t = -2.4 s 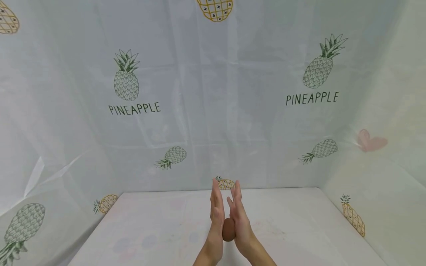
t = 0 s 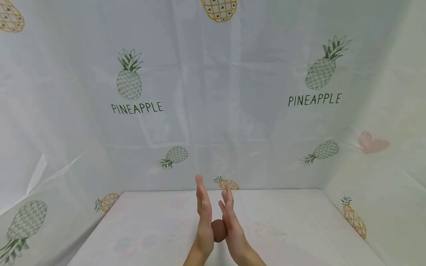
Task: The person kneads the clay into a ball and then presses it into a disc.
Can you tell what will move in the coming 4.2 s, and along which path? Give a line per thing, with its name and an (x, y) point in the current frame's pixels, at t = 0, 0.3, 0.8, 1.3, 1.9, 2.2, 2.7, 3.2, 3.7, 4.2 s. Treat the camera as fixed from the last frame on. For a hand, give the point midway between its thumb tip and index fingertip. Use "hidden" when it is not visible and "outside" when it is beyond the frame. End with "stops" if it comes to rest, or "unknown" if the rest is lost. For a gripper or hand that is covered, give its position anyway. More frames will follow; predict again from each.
brown clay ball: (219, 231) (214, 231) (224, 229) (241, 229) (226, 230) (221, 230) (236, 229) (248, 231) (223, 230) (233, 229)
left hand: (200, 191) (192, 188) (208, 193) (228, 200) (213, 195) (206, 192) (223, 199) (239, 207) (209, 192) (219, 197)
right hand: (230, 194) (227, 196) (242, 192) (263, 182) (238, 192) (236, 194) (256, 186) (263, 182) (235, 192) (252, 186)

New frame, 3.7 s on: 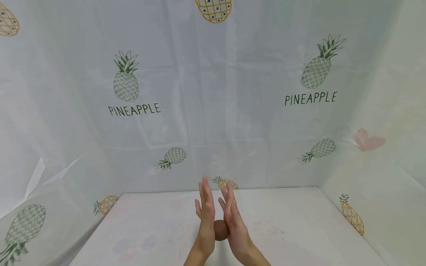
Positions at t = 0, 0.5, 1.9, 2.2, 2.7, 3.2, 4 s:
brown clay ball: (221, 230) (231, 229) (217, 232) (221, 231) (239, 231) (236, 230) (225, 231)
left hand: (206, 192) (217, 197) (196, 191) (205, 193) (228, 203) (221, 198) (211, 195)
right hand: (233, 192) (249, 186) (227, 195) (233, 192) (257, 183) (249, 185) (239, 190)

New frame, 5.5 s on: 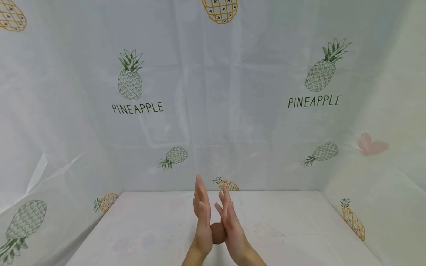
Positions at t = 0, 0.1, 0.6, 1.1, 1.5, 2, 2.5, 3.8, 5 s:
brown clay ball: (218, 233) (216, 233) (222, 232) (237, 231) (238, 232) (220, 233) (210, 233) (237, 232) (219, 232)
left hand: (199, 191) (196, 190) (205, 192) (224, 200) (222, 199) (198, 191) (186, 187) (220, 198) (202, 190)
right hand: (229, 195) (228, 196) (236, 192) (255, 185) (255, 185) (232, 194) (225, 199) (252, 185) (235, 194)

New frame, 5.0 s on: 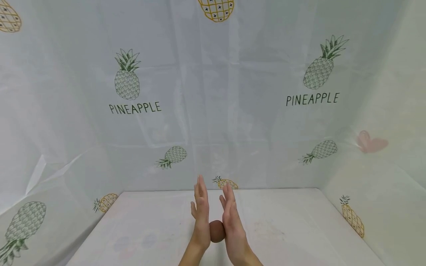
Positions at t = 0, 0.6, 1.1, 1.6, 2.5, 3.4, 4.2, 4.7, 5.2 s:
brown clay ball: (217, 231) (239, 230) (237, 229) (218, 230) (227, 230) (223, 229) (222, 227) (235, 227) (230, 227)
left hand: (200, 189) (228, 199) (220, 198) (197, 190) (213, 194) (208, 197) (209, 195) (222, 200) (218, 199)
right hand: (233, 193) (262, 181) (256, 182) (230, 193) (243, 189) (234, 192) (240, 191) (255, 184) (244, 188)

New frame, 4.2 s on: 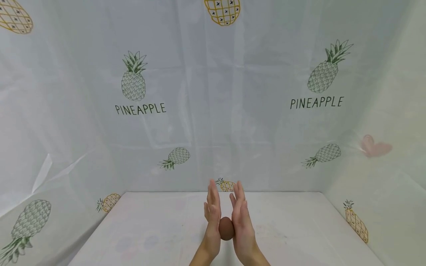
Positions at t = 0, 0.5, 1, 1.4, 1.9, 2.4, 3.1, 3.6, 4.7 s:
brown clay ball: (226, 228) (240, 229) (235, 229) (219, 230) (221, 229) (236, 230) (234, 230) (226, 230) (242, 230)
left hand: (213, 196) (227, 201) (223, 200) (200, 191) (204, 192) (224, 200) (220, 199) (210, 193) (228, 203)
right hand: (245, 193) (260, 186) (249, 190) (235, 197) (237, 196) (253, 186) (246, 189) (240, 192) (258, 185)

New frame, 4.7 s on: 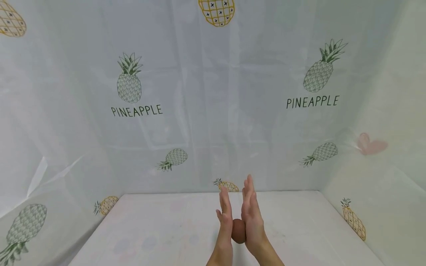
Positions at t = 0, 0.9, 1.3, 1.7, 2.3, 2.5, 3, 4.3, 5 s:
brown clay ball: (239, 231) (217, 231) (213, 232) (219, 232) (233, 231) (238, 230) (230, 230) (235, 232) (234, 232)
left hand: (225, 204) (197, 192) (194, 191) (205, 194) (222, 200) (226, 201) (216, 198) (224, 202) (224, 203)
right hand: (255, 185) (228, 197) (224, 200) (232, 197) (250, 187) (255, 185) (244, 190) (252, 187) (245, 188)

